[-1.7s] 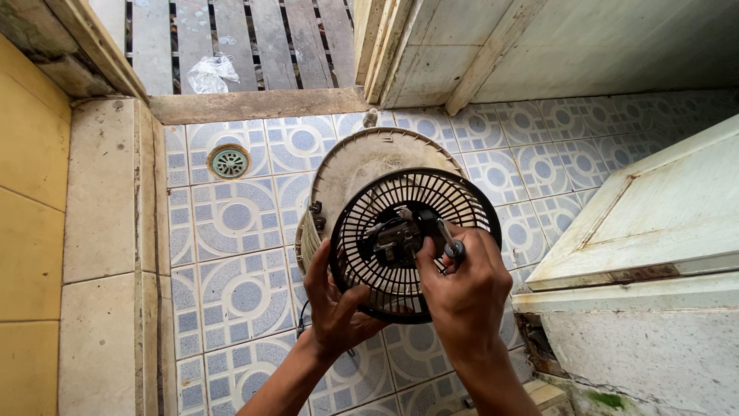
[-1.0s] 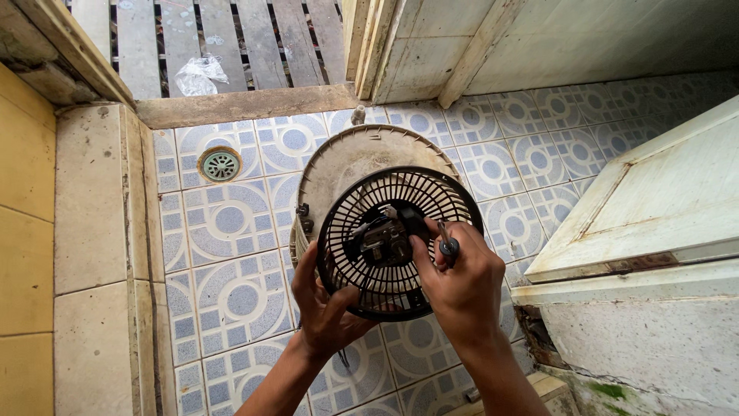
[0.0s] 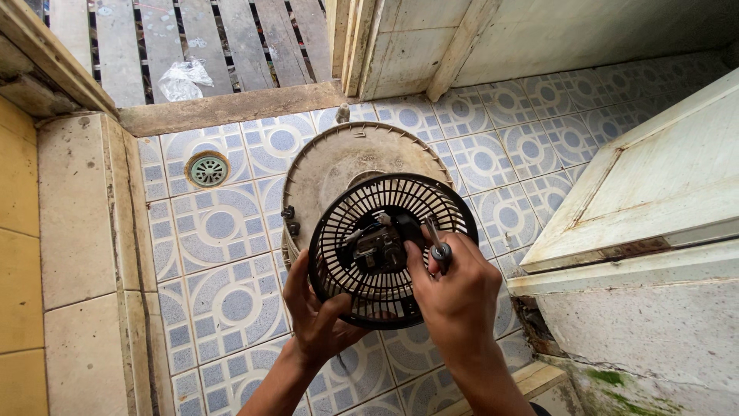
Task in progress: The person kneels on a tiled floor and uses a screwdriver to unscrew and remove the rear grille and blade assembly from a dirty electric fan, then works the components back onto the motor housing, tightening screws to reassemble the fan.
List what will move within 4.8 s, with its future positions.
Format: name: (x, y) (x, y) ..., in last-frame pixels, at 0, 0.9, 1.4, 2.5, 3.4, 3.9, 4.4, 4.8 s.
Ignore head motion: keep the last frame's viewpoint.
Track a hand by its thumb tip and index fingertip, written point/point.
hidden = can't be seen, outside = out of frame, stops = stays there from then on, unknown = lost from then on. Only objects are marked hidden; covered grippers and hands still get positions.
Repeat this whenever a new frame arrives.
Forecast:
black fan grille with motor: (393, 250) (403, 258) (403, 259) (374, 266) (377, 266) (381, 269) (377, 264) (369, 261)
black-handled screwdriver: (438, 246) (511, 208) (513, 208) (455, 270) (424, 272) (435, 278) (455, 261) (417, 247)
left hand: (388, 308)/(347, 296) (399, 318)/(355, 306) (399, 319)/(357, 305) (312, 260)/(323, 218) (312, 280)/(313, 233) (319, 285)/(317, 238) (324, 290)/(321, 240) (302, 265)/(310, 225)
right hand: (409, 247)/(425, 253) (427, 239)/(458, 233) (429, 238)/(463, 238) (410, 260)/(444, 262) (393, 251)/(419, 255) (399, 253)/(427, 264) (408, 251)/(430, 253) (392, 245)/(395, 229)

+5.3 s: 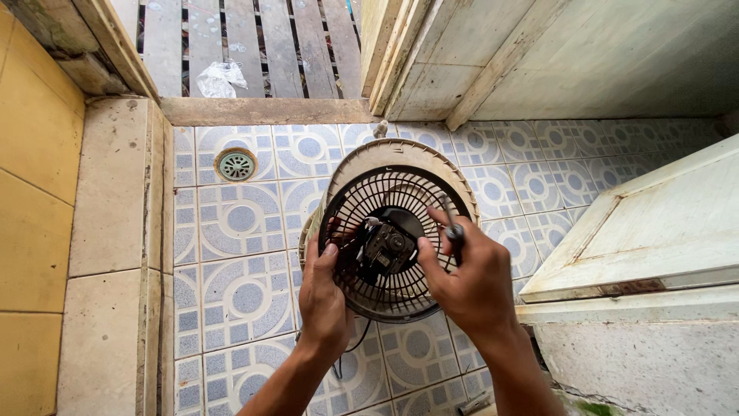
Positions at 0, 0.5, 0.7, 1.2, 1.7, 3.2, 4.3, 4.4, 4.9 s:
black fan grille with motor: (395, 243) (406, 238) (412, 233) (409, 230) (399, 232) stops
black-handled screwdriver: (453, 229) (502, 247) (505, 229) (481, 186) (501, 185) (414, 289) (435, 264) (438, 254) (422, 245)
left hand: (327, 246)/(344, 219) (356, 253)/(342, 217) (380, 265)/(347, 216) (390, 283)/(341, 220) (384, 278)/(334, 227) (368, 285)/(374, 265) (368, 273)/(366, 239) (367, 273)/(369, 240) (370, 297)/(365, 255)
right hand: (426, 238)/(441, 237) (452, 261)/(475, 268) (462, 246)/(482, 251) (447, 208)/(469, 213) (469, 190)/(475, 204) (410, 306)/(416, 277) (435, 265)/(436, 261) (435, 254)/(436, 252) (425, 251)/(423, 242)

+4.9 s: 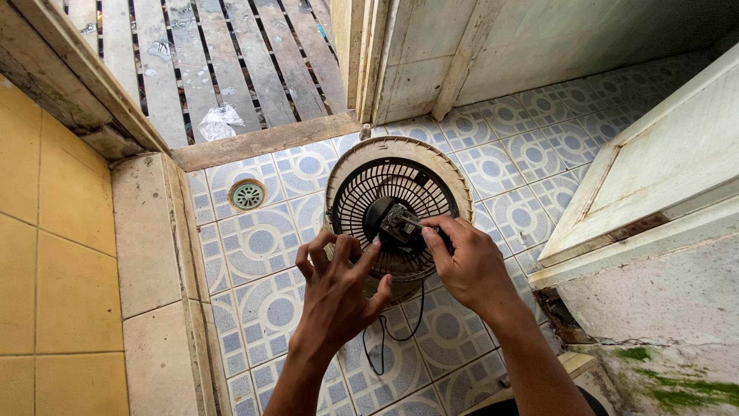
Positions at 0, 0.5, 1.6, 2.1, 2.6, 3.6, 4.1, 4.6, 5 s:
black-handled screwdriver: (425, 226) (423, 226) hidden hidden hidden (394, 243) hidden hidden hidden
left hand: (388, 283)/(375, 246) (399, 286)/(378, 249) (423, 288)/(391, 244) (428, 292)/(401, 252) (429, 292)/(404, 256) (428, 292)/(400, 247) (429, 294)/(410, 259) (426, 292)/(411, 267) (416, 286)/(416, 260)
right hand: (427, 230)/(426, 225) (424, 230)/(430, 221) (396, 219)/(402, 223) (393, 220)/(405, 231) (390, 223)/(402, 227) (394, 217)/(403, 222) (391, 220)/(405, 225) (391, 222)/(402, 224) (383, 230)/(401, 233)

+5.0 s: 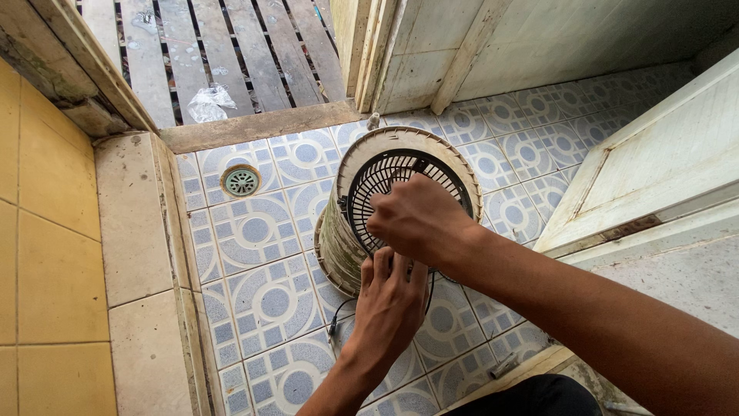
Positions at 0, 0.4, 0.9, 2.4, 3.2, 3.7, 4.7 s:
black-handled screwdriver: hidden hidden hidden (404, 233) (402, 234) (402, 233) (510, 214)
left hand: (421, 280)/(421, 254) (420, 282)/(421, 252) (422, 281)/(421, 261) (382, 248)/(360, 222) (380, 250)/(359, 223) (379, 249)/(359, 222) (353, 243)/(335, 217)
right hand: (388, 222)/(408, 226) (385, 223)/(403, 225) (376, 224)/(401, 229) (422, 229)/(424, 228) (416, 225)/(420, 227) (422, 228)/(419, 226) (536, 221)/(496, 206)

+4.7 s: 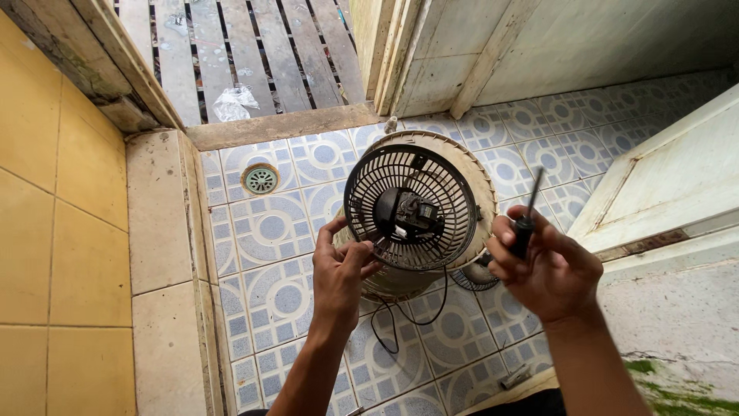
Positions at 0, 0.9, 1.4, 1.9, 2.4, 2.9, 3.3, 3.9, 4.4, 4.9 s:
black fan grille with motor: (410, 208) (394, 204) (395, 202) (399, 203) (397, 203) (398, 206) stops
black-handled screwdriver: (525, 222) (493, 229) (493, 228) (499, 218) (505, 211) (498, 201) (502, 199) (511, 203) (452, 280) (464, 297)
small dark bolt: (478, 214) (478, 214) (478, 214) (478, 214) (478, 214) (484, 203) (487, 205) (483, 214) (476, 253) (467, 305)
left hand: (366, 244)/(349, 218) (340, 233)/(341, 220) (340, 237)/(341, 214) (343, 237)/(336, 212) (349, 232)/(340, 211) (347, 239)/(334, 214) (339, 227)/(338, 209) (358, 227)/(314, 203) (434, 290)/(436, 270) (421, 297)/(423, 282)
right hand: (552, 230)/(512, 213) (502, 222)/(489, 260) (504, 221)/(487, 256) (483, 226)/(480, 211) (480, 221)/(487, 217) (482, 207)/(487, 212) (495, 205)/(488, 219) (488, 215)/(482, 227) (447, 286)/(444, 262) (445, 297)/(446, 278)

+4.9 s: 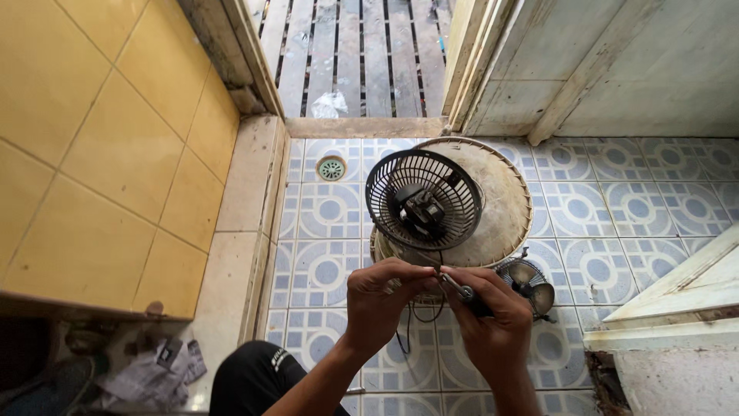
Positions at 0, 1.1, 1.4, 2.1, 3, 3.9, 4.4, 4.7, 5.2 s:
black-handled screwdriver: (465, 292) (507, 287) (489, 287) (470, 192) (465, 202) (477, 207) stops
small dark bolt: (438, 272) (467, 293) (457, 271) (448, 219) hidden hidden hidden hidden hidden
left hand: (427, 283)/(430, 269) (459, 302)/(448, 296) (454, 276)/(451, 274) (450, 227)/(448, 220) (438, 259)/(425, 242) (450, 261)/(435, 251) stops
right hand: (448, 289)/(452, 270) (470, 299)/(472, 286) (470, 286)/(474, 270) (458, 213)/(458, 213) (459, 224)/(462, 221) (467, 231)/(473, 226) stops

